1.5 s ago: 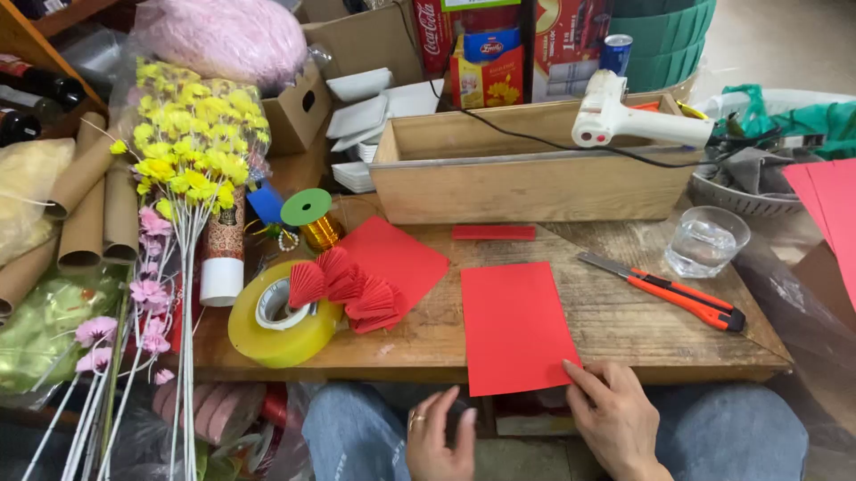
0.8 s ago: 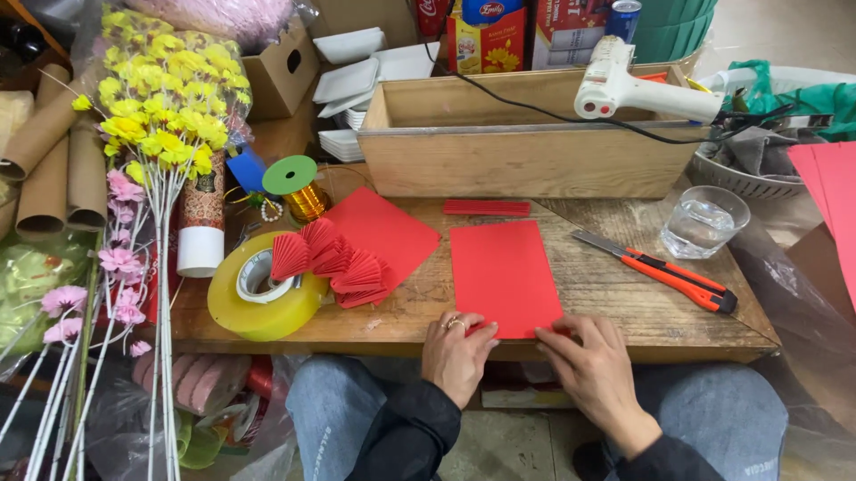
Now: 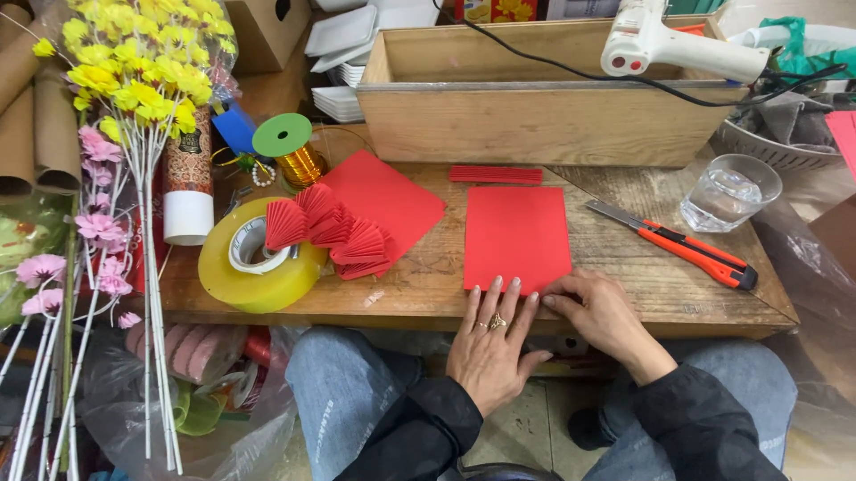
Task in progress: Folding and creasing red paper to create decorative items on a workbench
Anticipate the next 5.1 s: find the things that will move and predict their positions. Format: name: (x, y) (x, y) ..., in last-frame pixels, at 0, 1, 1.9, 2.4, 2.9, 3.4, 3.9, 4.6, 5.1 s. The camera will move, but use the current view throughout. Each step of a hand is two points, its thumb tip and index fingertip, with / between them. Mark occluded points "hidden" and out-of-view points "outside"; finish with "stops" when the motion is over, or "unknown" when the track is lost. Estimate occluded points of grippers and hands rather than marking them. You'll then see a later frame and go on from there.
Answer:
red paper sheet: (518, 240) (520, 244) (522, 241) (529, 244) (529, 244) (529, 244) (529, 244) (502, 300) (487, 285)
left hand: (549, 354)/(535, 296) (541, 354)/(535, 296) (534, 360)/(536, 296) (528, 363)/(540, 296) (524, 370)/(533, 294) (495, 351)/(468, 304) (499, 390)/(507, 394) (502, 353)/(508, 361) (486, 341)/(483, 374)
right hand: (547, 299)/(545, 298) (543, 335)/(545, 294) (550, 339)/(554, 293) (580, 346)/(584, 301) (576, 350)/(583, 302) (579, 352)/(588, 303) (569, 391)/(578, 354) (564, 361)/(562, 369) (582, 365)/(558, 365)

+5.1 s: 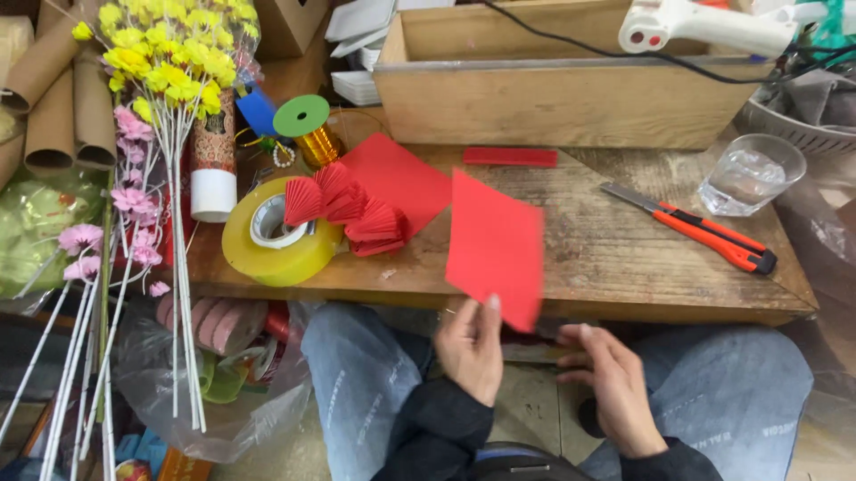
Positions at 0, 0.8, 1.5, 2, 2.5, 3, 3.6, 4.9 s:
red paper sheet: (495, 250) (507, 226) (519, 224) (519, 224) (518, 225) (517, 224) (521, 224) (468, 210)
left hand: (491, 300)/(488, 332) (497, 290)/(506, 274) (499, 272)/(505, 270) (505, 284)/(509, 274) (544, 334)/(522, 272) (542, 335)/(522, 273) (536, 335)/(524, 273) (519, 320)/(494, 257)
right hand: (585, 331)/(563, 332) (557, 282)/(558, 277) (557, 268)/(556, 262) (559, 274)/(557, 262) (559, 275)/(558, 265) (582, 296)/(571, 273) (548, 306)/(539, 274) (587, 309)/(580, 273)

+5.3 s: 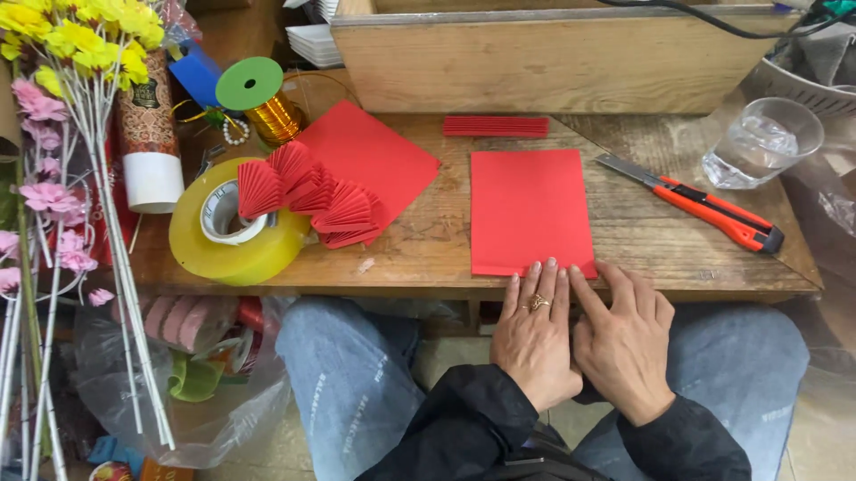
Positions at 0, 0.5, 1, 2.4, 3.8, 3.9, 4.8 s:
red paper sheet: (531, 212) (531, 213) (524, 221) (506, 216) (505, 212) (505, 212) (516, 263)
left hand: (577, 349)/(564, 272) (510, 348)/(494, 267) (494, 329)/(473, 318) (510, 283)/(511, 277) (500, 269)/(507, 269) (501, 270)/(507, 270) (498, 312)/(499, 299)
right hand: (590, 320)/(572, 271) (588, 323)/(574, 270) (579, 324)/(564, 281) (557, 276)/(553, 273) (539, 259)/(542, 250) (540, 261)/(542, 252) (559, 318)/(557, 306)

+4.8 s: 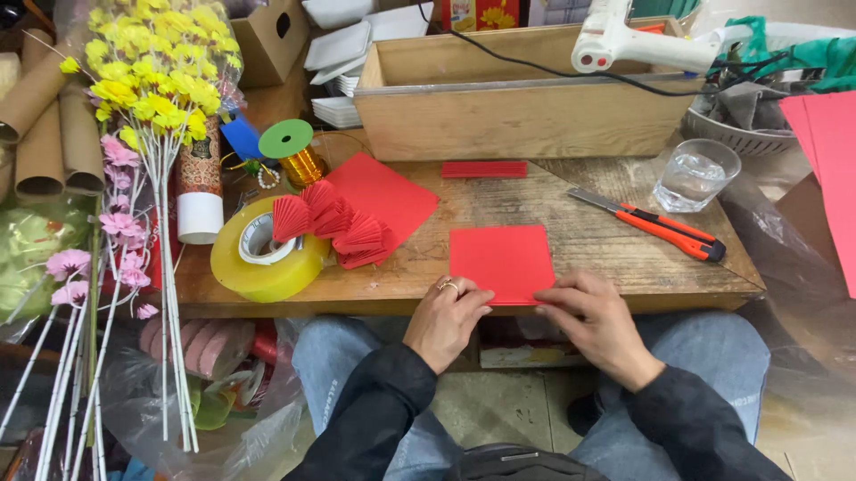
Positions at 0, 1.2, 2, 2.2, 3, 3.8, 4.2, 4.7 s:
red paper sheet: (502, 265) outside outside outside outside outside outside outside
left hand: (489, 307)/(490, 298) outside outside outside/(482, 468) outside outside outside outside
right hand: (539, 308)/(536, 298) outside outside/(670, 480) outside outside outside/(603, 425) outside/(682, 467) outside/(658, 450)

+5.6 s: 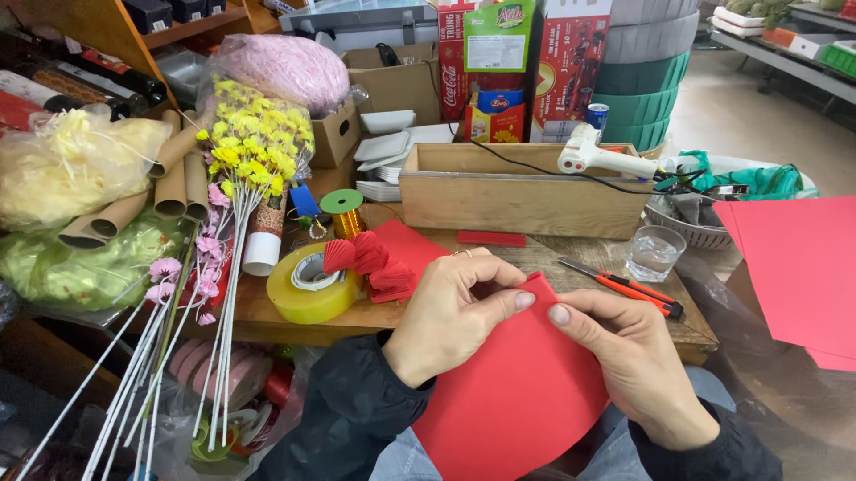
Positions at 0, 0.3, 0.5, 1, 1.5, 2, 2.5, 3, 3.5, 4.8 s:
red paper sheet: (515, 381) (519, 381) (513, 382) (491, 340) (516, 344) (554, 379) (570, 386) (598, 386) (563, 388) (553, 311)
left hand: (532, 298)/(528, 293) (552, 295)/(536, 293) (551, 287)/(536, 297) (528, 257)/(516, 267) (495, 266)/(494, 270) (534, 343)/(525, 342) (488, 353)/(502, 341) (493, 379)/(493, 370) (527, 347)/(527, 348) (500, 360)/(503, 353)
right hand: (555, 311)/(541, 303) (550, 304)/(535, 298) (538, 318)/(527, 313) (546, 367)/(566, 382) (596, 359)/(604, 362) (600, 335)/(594, 333) (621, 323)/(620, 323) (638, 342)/(634, 334) (532, 314)/(524, 314) (582, 356)/(567, 354)

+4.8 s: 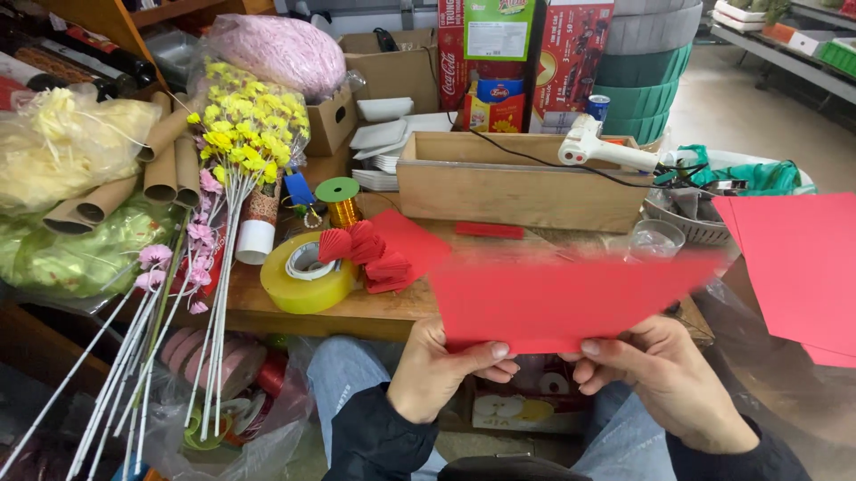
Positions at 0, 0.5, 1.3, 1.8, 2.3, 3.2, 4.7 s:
red paper sheet: (559, 302) (558, 407) (551, 368) (553, 376) (554, 377) (545, 381) (536, 375)
left hand: (506, 350)/(508, 343) (503, 357)/(507, 350) (550, 308)/(551, 304) (566, 311)/(563, 302) (563, 306)/(567, 298) (563, 308)/(560, 315) (528, 331)/(525, 324)
right hand: (587, 347)/(572, 345) (619, 344)/(601, 352) (633, 314)/(608, 263) (582, 313)/(582, 283) (579, 306)/(576, 287) (583, 305)/(574, 301) (567, 335)/(570, 340)

